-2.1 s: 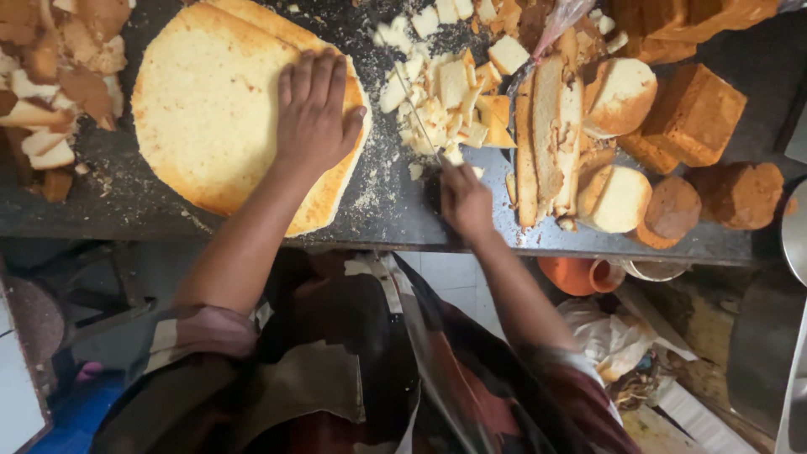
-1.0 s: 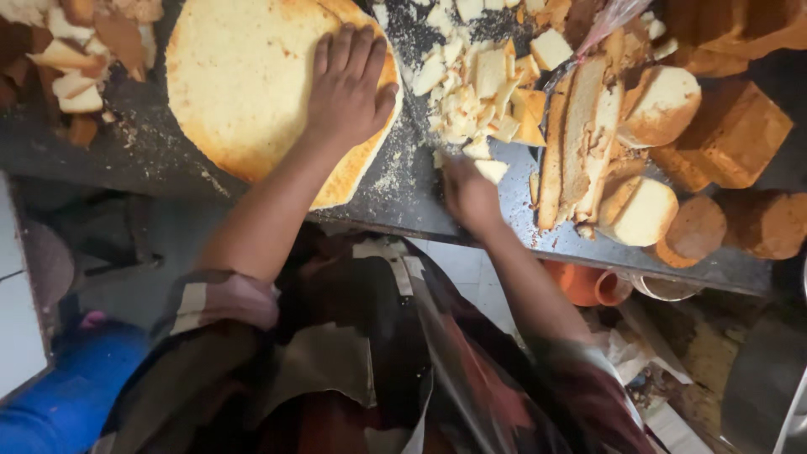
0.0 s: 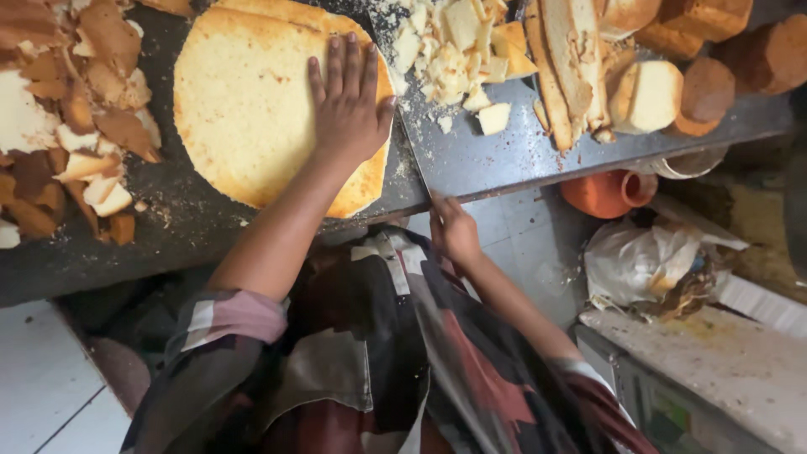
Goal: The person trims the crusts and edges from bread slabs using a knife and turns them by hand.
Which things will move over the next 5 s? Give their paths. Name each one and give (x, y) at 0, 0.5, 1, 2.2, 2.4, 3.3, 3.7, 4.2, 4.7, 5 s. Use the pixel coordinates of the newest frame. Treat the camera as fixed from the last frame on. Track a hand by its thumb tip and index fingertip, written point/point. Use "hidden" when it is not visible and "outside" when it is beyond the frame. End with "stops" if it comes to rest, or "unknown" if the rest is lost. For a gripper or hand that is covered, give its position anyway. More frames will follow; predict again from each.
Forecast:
large round bread slab stack: (281, 107) (281, 107) (281, 107) (281, 134) (294, 138) (363, 144) (363, 129) (332, 122) (316, 120) (316, 120)
long knife with wooden handle: (412, 151) (397, 150) (401, 152) (424, 94) (424, 94) (468, 151) (455, 134) (460, 119) (411, 145) (414, 134)
left hand: (390, 97)/(366, 43) (385, 117)/(377, 69) (390, 116)/(377, 68) (277, 218)/(218, 204) (265, 232)/(215, 220) (272, 127)/(240, 80) (275, 145)/(257, 107) (412, 134)/(395, 82) (404, 116)/(392, 68) (404, 117)/(392, 72)
right hand: (434, 210)/(432, 188) (405, 209)/(405, 182) (411, 211)/(411, 187) (342, 74)/(325, 49) (399, 51)/(394, 45) (434, 195)/(440, 184) (439, 140)/(443, 120) (457, 150)/(456, 152) (424, 207)/(428, 180) (426, 187)/(428, 160)

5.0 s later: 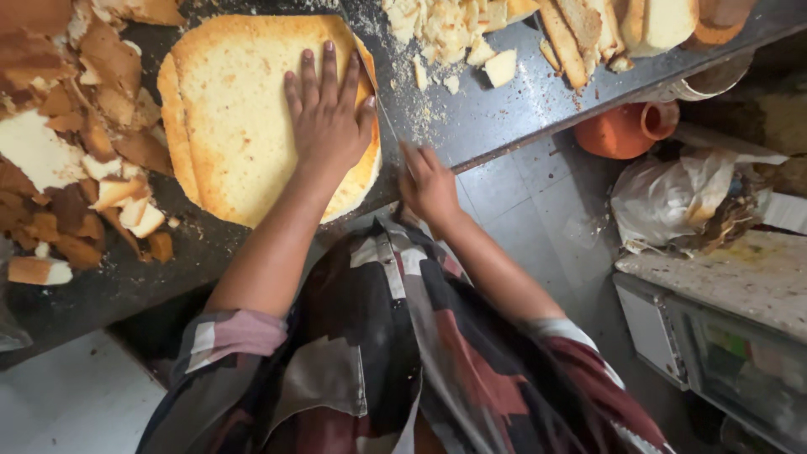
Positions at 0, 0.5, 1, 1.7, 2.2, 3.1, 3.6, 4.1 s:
long knife with wooden handle: (385, 119) (394, 131) (392, 112) (425, 121) (405, 71) (425, 126) (416, 128) (405, 120)
left hand: (370, 102)/(351, 57) (368, 105)/(352, 57) (362, 87)/(320, 41) (353, 86)/(313, 44) (349, 80)/(300, 48) (354, 83)/(313, 46) (358, 88)/(318, 46) (379, 87)/(353, 41)
right hand: (406, 170)/(403, 142) (420, 179)/(412, 153) (438, 165)/(425, 141) (481, 162)/(469, 143) (441, 90)/(421, 72) (468, 152)/(454, 135) (471, 177)/(461, 163) (426, 162)/(420, 142)

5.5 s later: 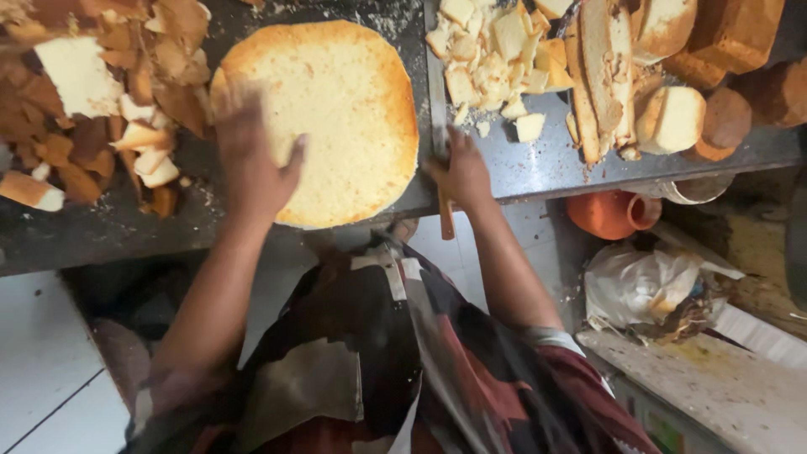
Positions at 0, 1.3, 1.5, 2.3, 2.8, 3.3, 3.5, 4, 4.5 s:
large round bread slab stack: (315, 124) (358, 121) (358, 121) (358, 121) (358, 121) (318, 159) (308, 151) (303, 122) (303, 122)
long knife with wooden handle: (438, 116) (422, 157) (451, 133) (419, 145) (434, 160) (434, 143) (443, 131) (422, 143) (429, 148)
left hand: (305, 143)/(259, 91) (394, 94)/(369, 47) unknown
right hand: (428, 157)/(453, 125) (462, 213)/(458, 193) (473, 191)/(472, 175) (468, 200)/(462, 176) (469, 199)/(462, 179) (483, 206)/(480, 195) (470, 185)/(465, 168) (455, 203)/(450, 178) (458, 200)/(452, 178)

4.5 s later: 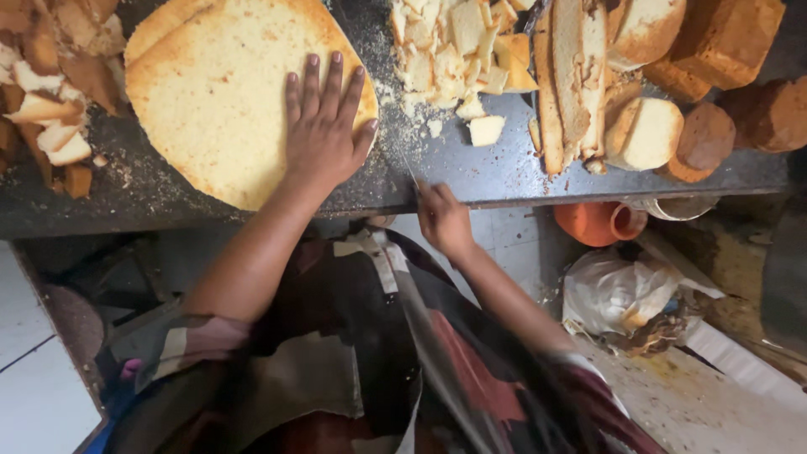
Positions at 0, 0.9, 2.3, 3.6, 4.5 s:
large round bread slab stack: (250, 97) (250, 97) (221, 85) (216, 39) (206, 46)
long knife with wooden handle: (397, 139) (392, 144) (413, 72) stops
left hand: (373, 123)/(356, 69) (373, 115)/(342, 62) (160, 81)/(108, 35) (234, 51)/outside (193, 99)/(118, 58)
right hand: (420, 199)/(415, 175) (430, 204)/(425, 178) (316, 141)/(338, 94) (325, 98)/(344, 57) outside

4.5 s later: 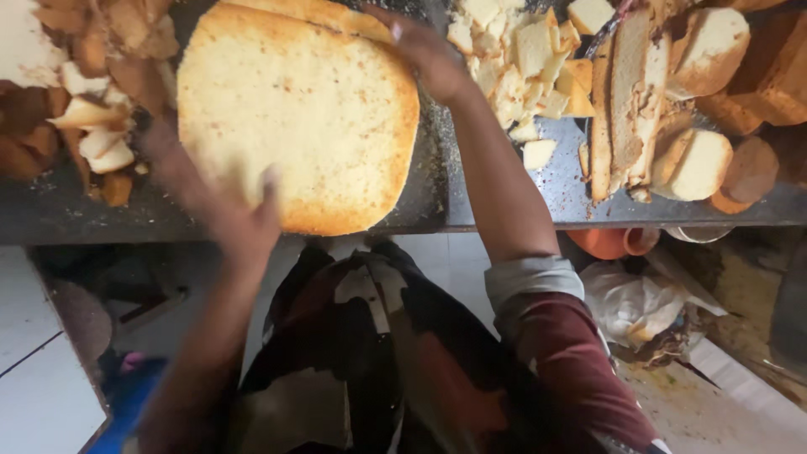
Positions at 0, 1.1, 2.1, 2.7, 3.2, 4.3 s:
large round bread slab stack: (298, 116) (289, 143) (301, 160) (306, 138) (292, 110) (282, 130)
left hand: (281, 168)/(217, 133) (324, 297)/(327, 302) (294, 259)/(294, 245) (367, 218)/(340, 165) (394, 213)/(391, 154) (390, 200)/(400, 161)
right hand: (403, 20)/outside (422, 167)/(417, 131) (424, 208)/(432, 157) (402, 78)/(396, 35) (349, 6)/outside outside

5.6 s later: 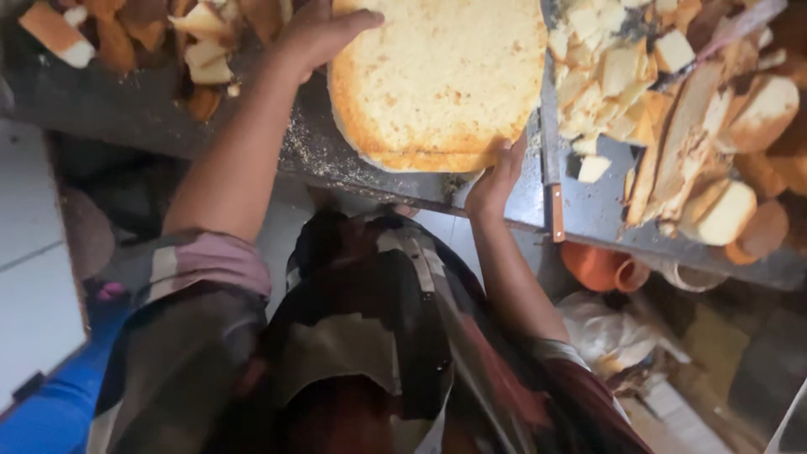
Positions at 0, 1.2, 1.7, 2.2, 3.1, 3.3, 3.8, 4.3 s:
large round bread slab stack: (436, 63) (416, 48) (430, 52) (456, 51) (417, 56) (415, 62) (398, 60) (408, 39)
left hand: (376, 31)/outside (445, 143)/(496, 110) (471, 160)/(477, 109) (450, 137)/(390, 143) (339, 80)/(300, 24) outside outside outside
right hand: (508, 145)/(517, 117) outside outside outside (517, 108)/(516, 78) (511, 107)/(513, 78) (495, 114)/(507, 83) (501, 109)/(506, 79)

